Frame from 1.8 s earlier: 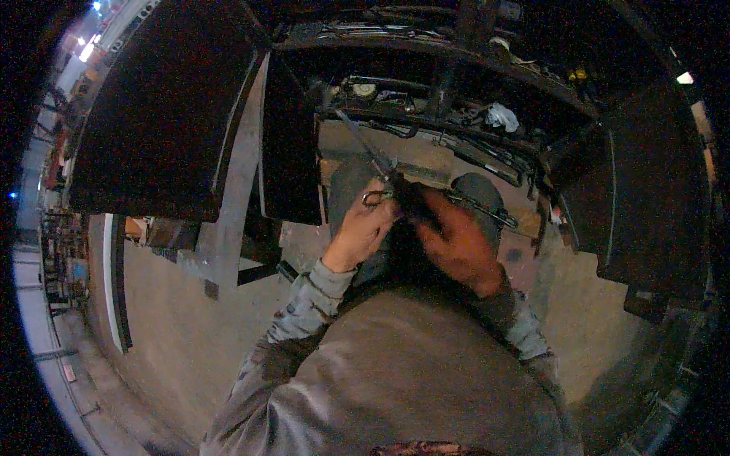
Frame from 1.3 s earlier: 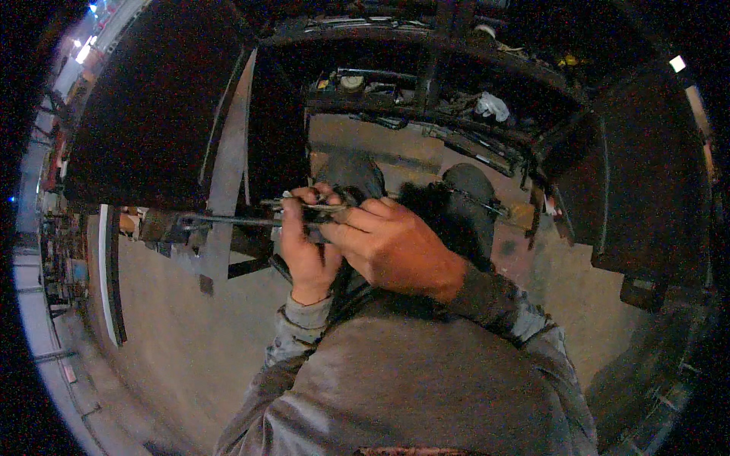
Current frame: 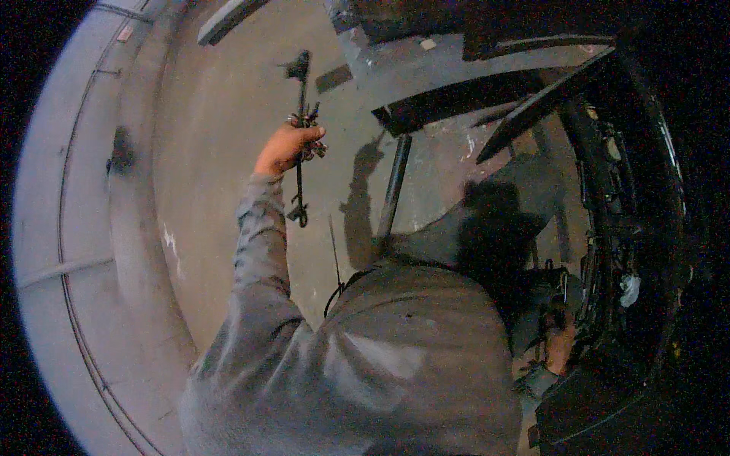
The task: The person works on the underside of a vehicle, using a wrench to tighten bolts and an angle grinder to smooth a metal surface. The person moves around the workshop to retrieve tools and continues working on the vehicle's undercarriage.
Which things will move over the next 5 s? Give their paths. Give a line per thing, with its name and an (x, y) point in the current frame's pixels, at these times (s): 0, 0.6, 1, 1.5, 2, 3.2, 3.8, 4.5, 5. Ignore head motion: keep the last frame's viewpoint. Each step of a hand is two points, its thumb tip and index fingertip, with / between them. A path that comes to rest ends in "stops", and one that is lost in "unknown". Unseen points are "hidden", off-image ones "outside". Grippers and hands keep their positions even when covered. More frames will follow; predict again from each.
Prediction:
long metal locking bar with brackets: (301, 139) (325, 188) (342, 177) stops
bunch of padlocks and keys: (310, 135) (319, 170) (292, 167) (304, 117) (322, 39) (493, 76) (472, 75) outside outside
metal locking bar with looped end: (563, 290) hidden hidden hidden (572, 259) (586, 267) stops
large dark cabinet door with painted mark: (605, 416) (605, 416) (605, 416) (605, 416) (605, 416) (620, 412) (670, 319) (703, 280) (712, 267)
large plain dark cabinet door: (530, 23) (530, 23) (530, 23) (530, 23) (530, 23) (530, 23) (530, 23) outside outside
left hand: (320, 129)/(314, 133) (325, 175)/(319, 178) (294, 168)/(293, 165) (303, 118)/(301, 112) (306, 16)/(320, 7) (499, 67)/(500, 70) (480, 59)/(481, 62) outside outside
right hand: (549, 313)/(561, 301) (556, 311)/(565, 301) (560, 313)/(566, 304) (562, 305)/(570, 296) (573, 294)/(577, 288) (545, 417)/(556, 420) (654, 303)/(651, 299) (697, 224)/(689, 234) (635, 363)/(633, 363)

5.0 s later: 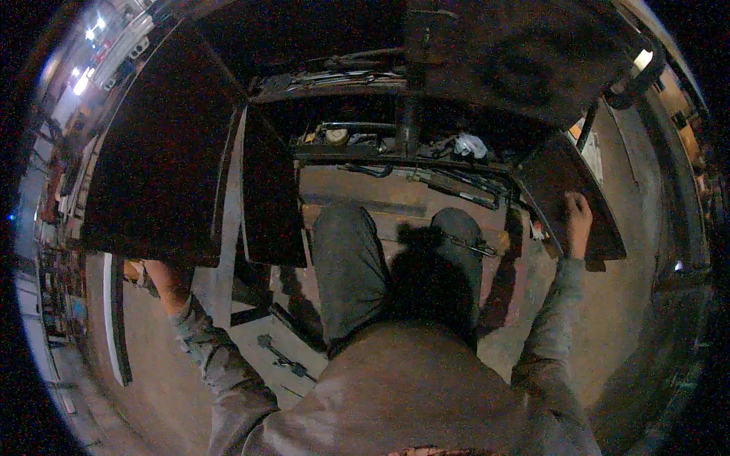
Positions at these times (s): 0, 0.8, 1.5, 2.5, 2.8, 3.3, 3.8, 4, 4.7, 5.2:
bunch of padlocks and keys: (144, 274) (211, 146) (327, 85) (361, 28) (346, 128) (342, 211) (210, 239) (195, 224) (213, 234) (224, 234)
metal locking bar with looped end: (465, 242) (465, 242) (465, 242) (465, 242) (465, 242) (465, 242) (465, 242) (470, 243) (507, 242) (612, 259)
large dark cabinet door with painted mark: (513, 57) (516, 54) (570, 74) (579, 164) (537, 106) (521, 76) (518, 115) stops
large plain dark cabinet door: (160, 154) (321, 59) (329, 50) (324, 53) (327, 73) stops
small plain dark cabinet door: (271, 192) (271, 192) (271, 192) (271, 192) (271, 192) (271, 192) (271, 192) (271, 192) (271, 192) (255, 197)
left hand: (167, 233)/(161, 218) (218, 144)/(210, 130) (346, 89)/(335, 76) (373, 38)/(362, 37) (358, 129)/(351, 122) (350, 216)/(349, 201) (196, 222)/(198, 213) (192, 223)/(184, 210) (216, 230)/(215, 227) (226, 233)/(230, 234)
right hand: (568, 195)/(568, 193) (460, 35)/(460, 4) (509, 107)/(507, 66) (537, 214)/(537, 204) (498, 138)/(504, 142) (485, 89)/(492, 90) (541, 230)/(551, 217) (439, 246)/(443, 232) (503, 241)/(500, 235) (612, 251)/(615, 243)

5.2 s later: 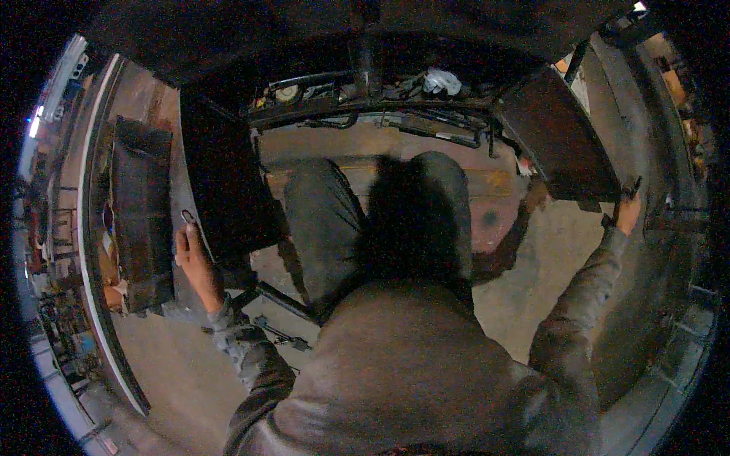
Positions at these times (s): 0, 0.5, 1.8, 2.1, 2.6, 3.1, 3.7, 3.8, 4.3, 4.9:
bunch of padlocks and keys: (190, 226) (216, 207) (229, 193) (255, 160) (294, 89) (298, 67) (293, 65) (310, 68) (245, 167) hidden
metal locking bar with looped end: (625, 201) (623, 211) (543, 214) (536, 218) (519, 221) (481, 168) (445, 118) (455, 126) (457, 145) (484, 147)
small plain dark cabinet door: (228, 177) (240, 161) (239, 156) (255, 141) (290, 100) (272, 93) (278, 91) (278, 96) (208, 105) (208, 105)
small dark cabinet door with latch tab: (559, 137) (559, 137) (502, 158) (504, 164) (522, 171) (473, 137) (447, 109) (444, 114) (432, 123) (407, 116)
left hand: (191, 224)/(198, 224) (228, 198)/(223, 199) (242, 183)/(239, 191) (273, 145)/(260, 157) (311, 75)/(298, 81) (313, 62)/(300, 62) (309, 68)/(299, 67) (321, 73)/(310, 70) (250, 168)/(248, 167) (289, 155)/(288, 142)
right hand: (625, 192)/(627, 183) (620, 204)/(623, 192) (528, 215)/(543, 192) (525, 214)/(533, 203) (514, 217)/(518, 207) (468, 184)/(464, 157) (436, 127)/(445, 107) (438, 120)/(444, 100) (455, 143)/(436, 119) (455, 157)/(445, 125)

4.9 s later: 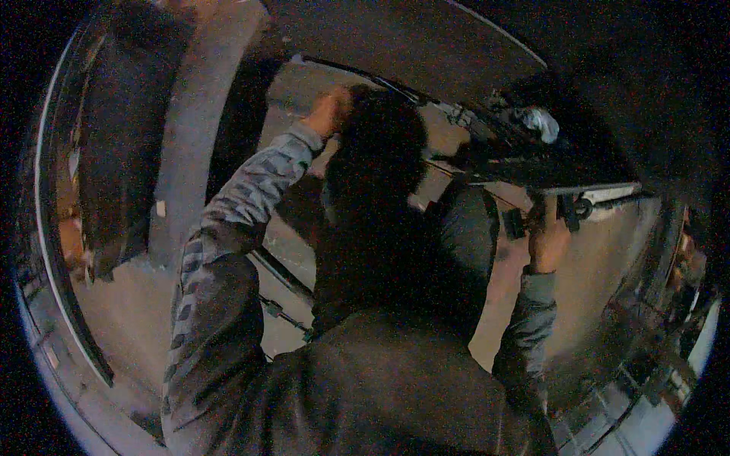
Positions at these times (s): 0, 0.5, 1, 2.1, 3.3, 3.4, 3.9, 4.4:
bunch of padlocks and keys: hidden hidden hidden (293, 157) (411, 229) (417, 224) (388, 210) (317, 213)
metal locking bar with looped end: (553, 213) (506, 200) (505, 233) (518, 66) (467, 188) (473, 194) (522, 143) (536, 68)
small dark cabinet door with latch tab: (542, 182) (496, 135) (512, 156) (556, 108) (565, 154) (565, 154) (565, 154) (561, 112)
left hand: (361, 111)/(363, 93) (417, 120)/(425, 107) (405, 123)/(414, 112) (290, 174)/(292, 154) (418, 241)/(431, 226) (418, 239)/(431, 225) (391, 225)/(396, 205) (315, 219)/(319, 213)
right hand: (537, 219)/(548, 190) (497, 177)/(517, 152) (491, 218)/(507, 198) (505, 65)/(505, 44) (436, 204)/(433, 183) (441, 203)/(437, 176) (488, 141)/(500, 122) (516, 54)/(523, 54)

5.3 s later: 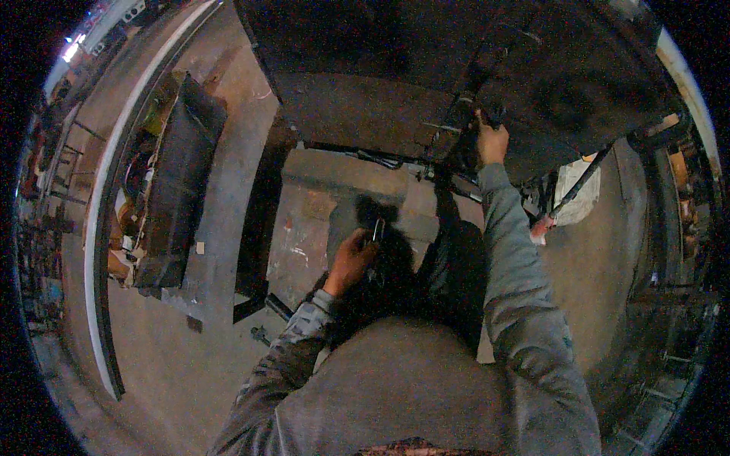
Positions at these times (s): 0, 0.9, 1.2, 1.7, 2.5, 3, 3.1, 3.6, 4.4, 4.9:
bunch of padlocks and keys: (375, 242) (374, 242) (378, 241) (375, 246) (376, 268) (374, 263) (373, 261) (378, 250) stops
metal locking bar with looped end: (492, 121) (493, 134) (523, 208) (498, 278) (483, 234) (484, 234) (485, 235) (491, 238) stops
left hand: (374, 245)/(372, 237) (372, 245)/(371, 238) (378, 245)/(377, 238) (378, 245)/(378, 241) (379, 268)/(378, 263) (377, 264)/(377, 259) (376, 262)/(376, 256) (380, 252)/(380, 247) (378, 246)/(376, 237) (375, 247)/(373, 238)
right hand: (478, 116)/(480, 116) (480, 126)/(482, 131) (514, 194)/(516, 193) (499, 272)/(501, 270) (485, 238)/(487, 240) (487, 239)/(490, 241) (487, 239)/(490, 241) (507, 201)/(509, 201) (479, 109)/(484, 116) (480, 113)/(484, 119)

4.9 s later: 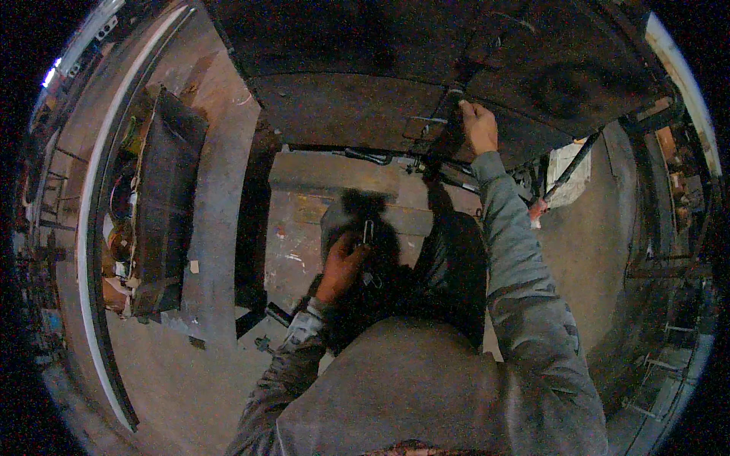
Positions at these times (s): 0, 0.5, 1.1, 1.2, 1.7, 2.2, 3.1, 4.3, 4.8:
right hand: (462, 102)/(467, 108) (461, 102)/(463, 111) (466, 122)/(466, 124) (463, 119)/(465, 121) (464, 105)/(475, 111) (486, 94)/(472, 105) stops

